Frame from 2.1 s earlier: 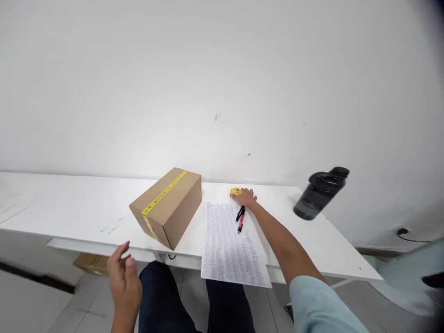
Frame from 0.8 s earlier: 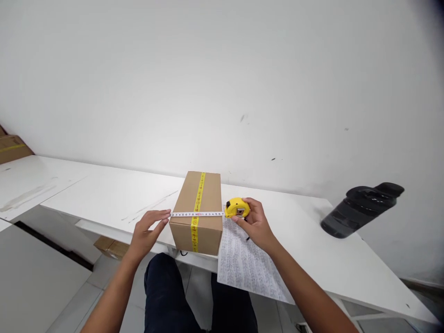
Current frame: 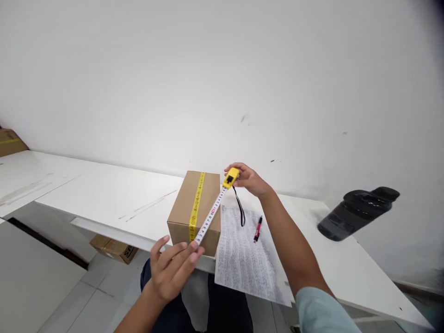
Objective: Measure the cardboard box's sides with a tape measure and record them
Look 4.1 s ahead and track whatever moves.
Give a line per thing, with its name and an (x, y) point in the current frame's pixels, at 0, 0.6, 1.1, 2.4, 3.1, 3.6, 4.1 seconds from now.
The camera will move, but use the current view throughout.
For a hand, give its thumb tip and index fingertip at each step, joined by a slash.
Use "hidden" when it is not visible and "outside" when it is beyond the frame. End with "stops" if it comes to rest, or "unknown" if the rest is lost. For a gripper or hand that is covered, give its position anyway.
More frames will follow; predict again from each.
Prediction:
yellow tape measure: (232, 177) (211, 165) (211, 166) (247, 282) (211, 255) (184, 211) (170, 241)
cardboard box with yellow tape: (196, 211) (196, 211) (196, 211) (196, 211) (196, 199) (171, 217) (177, 210)
left hand: (192, 249)/(196, 255) (204, 237)/(209, 232) (201, 233)/(207, 229) (232, 299)/(235, 296) (173, 222)/(170, 205) (151, 253)/(148, 248) (152, 260)/(155, 254)
right hand: (233, 187)/(231, 168) (215, 166)/(215, 159) (217, 169)/(216, 160) (255, 305)/(241, 259) (208, 269)/(206, 236) (182, 220)/(184, 201) (170, 253)/(167, 222)

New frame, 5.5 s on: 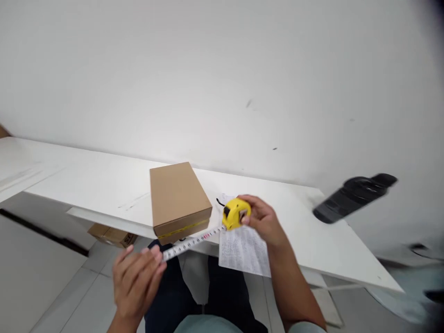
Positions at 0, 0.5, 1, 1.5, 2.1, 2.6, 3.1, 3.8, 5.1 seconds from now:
yellow tape measure: (236, 214) (238, 260) (241, 187) (245, 189) (249, 190) (250, 190) (249, 190) (249, 190) (276, 234)
red and black pen: (259, 213) (259, 213) (247, 201) (281, 209) (283, 205) (284, 205) (286, 205) (286, 205) (264, 208)
left hand: (159, 254)/(162, 254) (248, 284)/(241, 238) (250, 184)/(240, 181) (254, 188)/(246, 184) (258, 191)/(250, 185) (258, 190)/(251, 185) (259, 190)/(251, 185) (258, 191)/(250, 184) (283, 240)/(280, 221)
right hand: (237, 220)/(237, 198) (251, 262)/(240, 257) (266, 201)/(256, 192) (267, 194)/(262, 198) (265, 197)/(273, 206) (266, 196)/(271, 206) (268, 196)/(275, 206) (268, 197)/(274, 206) (264, 205)/(258, 202)

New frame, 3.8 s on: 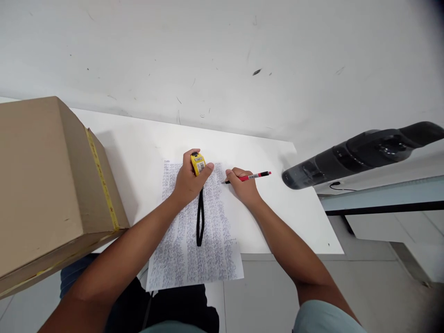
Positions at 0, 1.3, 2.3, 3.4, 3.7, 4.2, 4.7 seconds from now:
yellow tape measure: (198, 164) (224, 254) outside (56, 229) outside hidden (69, 296)
red and black pen: (247, 178) (218, 184) (182, 180) stops
left hand: (210, 164)/(200, 153) (235, 260)/(234, 236) unknown
right hand: (225, 171)/(232, 184) (219, 181)/(212, 176) outside/(88, 255) (72, 240)/(115, 184) outside unknown

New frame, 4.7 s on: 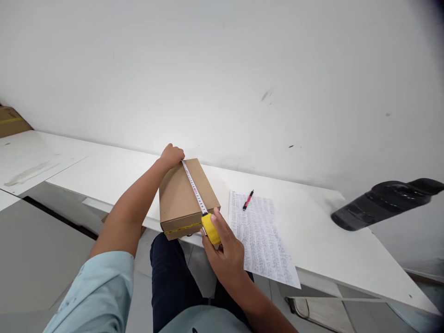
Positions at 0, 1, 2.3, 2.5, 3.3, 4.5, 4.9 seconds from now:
yellow tape measure: (212, 229) (210, 226) (230, 230) (227, 220) (222, 240) (241, 201) (236, 262)
cardboard box with yellow tape: (187, 198) (187, 198) (187, 191) (180, 191) (197, 189) stops
left hand: (180, 160)/(181, 164) (188, 158)/(181, 159) (188, 220)/(187, 193) (169, 225)/(166, 198) (196, 253)/(191, 237) (169, 212)/(172, 207) (227, 278)/(229, 282)
right hand: (207, 233)/(212, 215) (202, 231)/(210, 209) (234, 232)/(224, 226) (230, 223)/(219, 217) (221, 256)/(220, 232) (243, 208)/(243, 194) (245, 269)/(237, 257)

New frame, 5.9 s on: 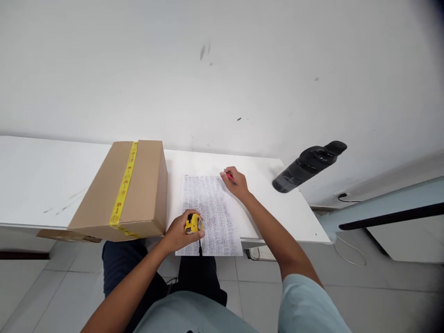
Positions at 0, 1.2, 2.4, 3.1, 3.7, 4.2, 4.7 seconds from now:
yellow tape measure: (193, 223) (196, 224) (196, 225) (197, 225) (204, 235) (146, 286) (176, 211)
red and black pen: (230, 177) (246, 187) (247, 187) (249, 187) (220, 199) (211, 193) (211, 193)
left hand: (203, 233)/(200, 218) (206, 234)/(202, 217) (207, 234)/(202, 217) (207, 234)/(203, 217) (220, 254)/(212, 221) (137, 324)/(125, 320) (27, 238)/(35, 228)
right hand: (222, 174)/(222, 177) (231, 183)/(240, 192) (232, 183)/(242, 191) (235, 183)/(244, 191) (221, 196)/(218, 190) (144, 321)/(155, 278) (176, 213)/(193, 191)

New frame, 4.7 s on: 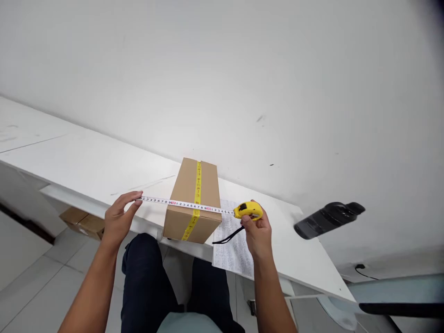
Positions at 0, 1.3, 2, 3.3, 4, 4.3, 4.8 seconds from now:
yellow tape measure: (248, 211) (210, 150) (250, 160) (216, 201) (213, 164) (205, 168) (242, 206)
left hand: (139, 199)/(141, 194) (205, 224)/(207, 225) (159, 216)/(162, 216) (146, 210)/(143, 199) (136, 192)/(136, 190) (154, 195)/(156, 188) (216, 241)/(216, 207)
right hand: (243, 214)/(250, 203) (210, 152)/(209, 147) (247, 166)/(248, 156) (209, 212)/(214, 189) (212, 166)/(215, 158) (203, 171)/(204, 161) (239, 213)/(242, 198)

